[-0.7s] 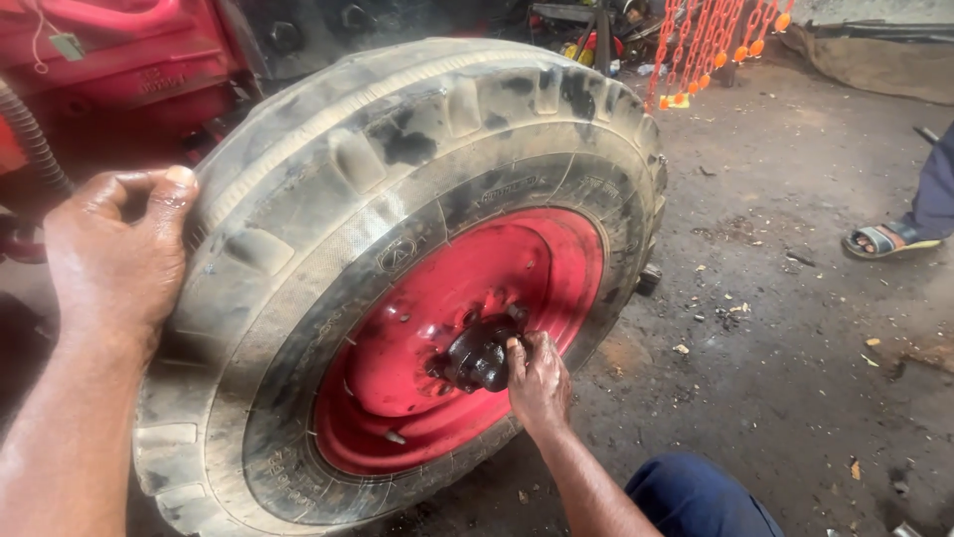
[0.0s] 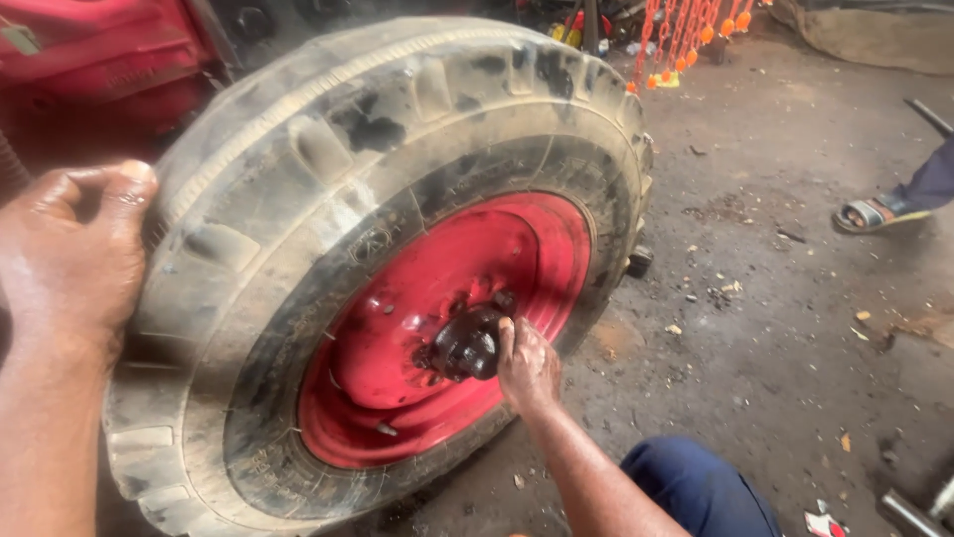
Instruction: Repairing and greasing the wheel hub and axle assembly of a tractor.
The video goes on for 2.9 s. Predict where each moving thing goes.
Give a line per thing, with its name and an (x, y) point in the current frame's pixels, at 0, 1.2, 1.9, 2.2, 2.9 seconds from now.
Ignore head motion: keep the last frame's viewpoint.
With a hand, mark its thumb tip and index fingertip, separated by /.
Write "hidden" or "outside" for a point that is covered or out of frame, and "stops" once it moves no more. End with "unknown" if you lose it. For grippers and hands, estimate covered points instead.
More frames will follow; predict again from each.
right hand: (506, 324)/(513, 332) (505, 326)/(513, 335) (473, 339)/(486, 333) stops

